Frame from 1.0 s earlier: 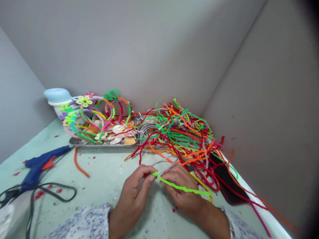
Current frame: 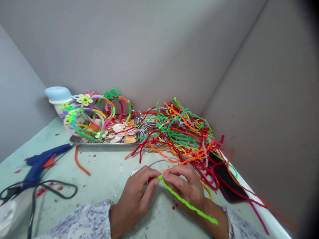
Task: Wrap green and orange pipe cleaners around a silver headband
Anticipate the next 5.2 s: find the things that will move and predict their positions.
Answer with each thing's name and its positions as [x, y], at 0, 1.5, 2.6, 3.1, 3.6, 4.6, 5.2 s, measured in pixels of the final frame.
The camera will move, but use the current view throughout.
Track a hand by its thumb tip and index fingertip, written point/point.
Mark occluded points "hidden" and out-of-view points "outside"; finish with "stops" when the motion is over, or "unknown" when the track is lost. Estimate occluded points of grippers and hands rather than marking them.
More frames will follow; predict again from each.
silver headband with orange-wrapped end: [162, 166] [157, 162] stops
lime green pipe cleaner: [187, 203] [186, 179] [177, 163] [176, 164] [167, 159] [164, 155] [161, 156]
left hand: [157, 180]/[164, 179] [155, 180]/[164, 178] [156, 179]/[162, 180] [157, 179]/[160, 181] [157, 181]/[160, 185] [155, 177]/[159, 179] [155, 177]/[159, 177]
right hand: [170, 178]/[165, 177] [167, 177]/[163, 176] [166, 177]/[165, 180] [166, 177]/[164, 179] [164, 174]/[166, 184] [166, 180]/[160, 176] [165, 177]/[159, 172]

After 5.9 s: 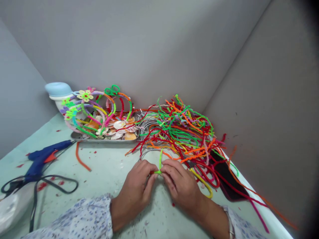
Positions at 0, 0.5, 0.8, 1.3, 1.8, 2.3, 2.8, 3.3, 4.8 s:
lime green pipe cleaner: [160, 163] [161, 163] [161, 163] [160, 171] [160, 173] [161, 175] [161, 174] [159, 168] [163, 175]
left hand: [156, 175]/[159, 177] [156, 175]/[159, 176] [155, 175]/[159, 176] [156, 175]/[159, 177] [155, 176]/[159, 177] [155, 177]/[161, 179] [155, 176]/[161, 179] [151, 169]/[155, 169] [147, 164]/[151, 163]
right hand: [165, 174]/[160, 170] [164, 178]/[161, 171] [166, 176]/[161, 171] [165, 174]/[160, 173] [166, 174]/[161, 172] [166, 175]/[161, 177] [166, 175]/[161, 177] [169, 170]/[165, 166] [174, 162]/[173, 153]

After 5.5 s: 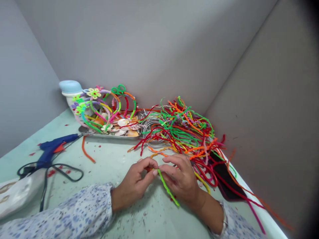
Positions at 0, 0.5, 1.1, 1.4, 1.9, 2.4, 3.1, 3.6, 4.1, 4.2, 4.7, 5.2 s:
lime green pipe cleaner: [167, 189] [178, 195] [179, 187] [178, 172] [175, 163] [167, 156] [168, 159] [162, 157] [161, 154] [161, 154] [162, 151] [162, 151]
right hand: [164, 170]/[161, 168] [165, 170]/[161, 170] [164, 171]/[162, 171] [163, 172]/[163, 172] [161, 173]/[163, 172] [165, 172]/[165, 174] [165, 171]/[165, 174] [164, 176]/[162, 176] [164, 177]/[162, 172] [164, 176]/[163, 172] [164, 171]/[160, 170] [163, 171]/[160, 168]

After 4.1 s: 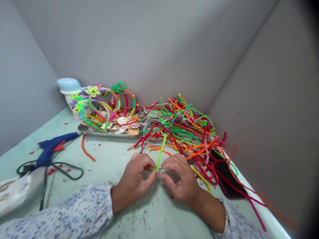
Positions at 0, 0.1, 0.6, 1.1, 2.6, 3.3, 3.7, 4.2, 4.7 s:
silver headband with orange-wrapped end: [157, 156] [157, 156] [159, 155] [160, 155] [159, 154] [159, 150] [160, 150] [158, 146] [161, 150]
lime green pipe cleaner: [161, 152] [161, 152] [162, 149] [162, 149] [160, 161] [160, 165] [162, 169] [158, 163] [160, 166]
left hand: [157, 169]/[154, 172] [157, 169]/[156, 170] [157, 169]/[160, 169] [156, 168]/[159, 170] [156, 169]/[159, 171] [154, 169]/[160, 170] [154, 171]/[162, 172] [151, 166]/[157, 166] [156, 170]/[162, 168]
right hand: [164, 175]/[163, 170] [164, 174]/[163, 170] [165, 169]/[161, 168] [163, 169]/[161, 166] [163, 168]/[163, 166] [164, 168]/[163, 167] [166, 170]/[164, 171] [172, 164]/[170, 159] [168, 164]/[164, 165]

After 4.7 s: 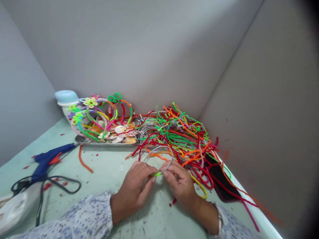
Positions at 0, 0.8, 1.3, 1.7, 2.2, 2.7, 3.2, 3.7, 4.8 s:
silver headband with orange-wrapped end: [158, 159] [157, 162] [156, 165] [155, 165] [155, 164] [155, 163] [154, 159] stops
lime green pipe cleaner: [158, 175] [164, 179] [169, 197] [170, 203] [171, 202] [170, 193] [168, 189] [172, 189] [166, 169]
left hand: [154, 179]/[160, 177] [152, 176]/[153, 181] [157, 182]/[157, 187] [159, 183]/[158, 189] [160, 180]/[157, 189] [159, 180]/[160, 184] [154, 173]/[156, 178] [155, 175]/[158, 179] [154, 176]/[157, 180]
right hand: [164, 172]/[161, 174] [170, 170]/[162, 169] [165, 167]/[165, 175] [164, 167]/[165, 176] [163, 167]/[163, 175] [166, 162]/[165, 170] [164, 174]/[162, 172] [163, 175]/[158, 173] [161, 175]/[157, 175]

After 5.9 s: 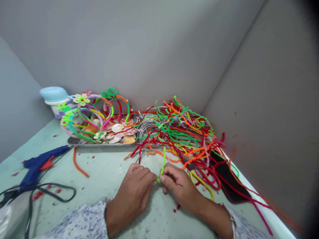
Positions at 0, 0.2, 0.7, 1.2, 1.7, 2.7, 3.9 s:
silver headband with orange-wrapped end: [154, 163] [157, 159] [162, 155] [160, 154] [160, 156] [159, 167] [157, 154]
lime green pipe cleaner: [163, 165] [171, 162] [169, 180] [170, 180] [168, 179] [163, 173] [159, 162]
left hand: [153, 182]/[159, 186] [152, 177]/[155, 164] [157, 171]/[154, 185] [155, 174]/[153, 183] [158, 175]/[155, 186] [156, 180]/[158, 189] [155, 173]/[153, 188]
right hand: [161, 177]/[165, 185] [167, 172]/[167, 180] [167, 182]/[162, 180] [166, 180]/[160, 178] [165, 182]/[159, 180] [163, 180]/[161, 186] [164, 179]/[157, 177]

